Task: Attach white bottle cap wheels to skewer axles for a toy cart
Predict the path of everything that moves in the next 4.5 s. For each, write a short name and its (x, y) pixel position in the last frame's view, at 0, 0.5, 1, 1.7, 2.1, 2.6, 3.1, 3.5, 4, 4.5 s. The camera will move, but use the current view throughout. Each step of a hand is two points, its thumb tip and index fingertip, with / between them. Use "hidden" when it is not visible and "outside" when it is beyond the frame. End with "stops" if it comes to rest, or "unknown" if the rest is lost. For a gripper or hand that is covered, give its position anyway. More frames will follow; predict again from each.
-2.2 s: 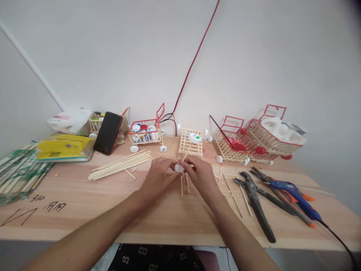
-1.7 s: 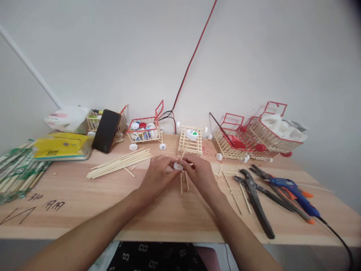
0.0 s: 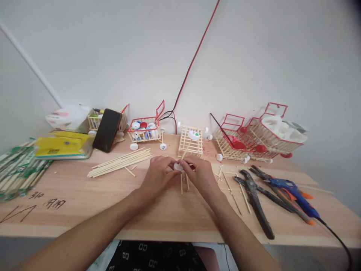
skewer axle with white bottle cap wheels: (184, 152) (186, 152) (185, 152) (187, 152) (187, 152) (193, 149) (194, 149) (195, 147) (185, 152) (182, 153)
left hand: (180, 171)/(178, 168) (180, 170)/(178, 167) (180, 170)/(178, 167) (179, 169)/(178, 166) (179, 171)/(179, 165) (178, 172)/(178, 158) (151, 133)/(158, 140) (181, 165)/(179, 157) (178, 170)/(179, 162) (178, 169)/(179, 164)
right hand: (182, 161)/(182, 170) (182, 161)/(183, 171) (181, 161)/(181, 170) (182, 161)/(184, 171) (182, 161)/(183, 171) (189, 158)/(191, 169) (187, 158)/(186, 167) (187, 156)/(186, 165) (180, 162)/(180, 167) (178, 163)/(175, 166)

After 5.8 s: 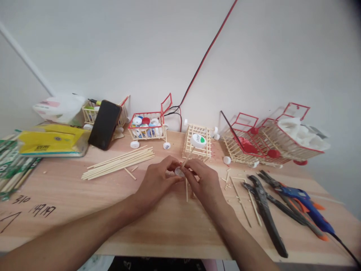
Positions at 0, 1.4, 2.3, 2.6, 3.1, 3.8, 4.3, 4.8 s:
left hand: (182, 177)/(183, 170) (181, 176)/(179, 172) (182, 176)/(182, 168) (183, 176)/(182, 168) (183, 176)/(181, 170) (182, 174)/(180, 172) (182, 175)/(181, 169) (182, 175)/(184, 162)

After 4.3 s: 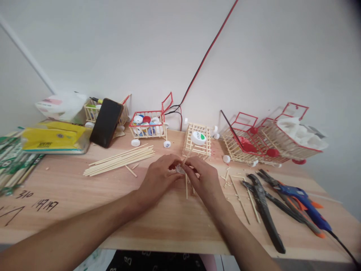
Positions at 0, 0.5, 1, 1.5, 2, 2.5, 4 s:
left hand: (182, 172)/(181, 166) (182, 172)/(184, 160) (181, 172)/(183, 159) (182, 172)/(183, 159) (182, 173)/(183, 158) (182, 174)/(183, 158) (183, 176)/(186, 160)

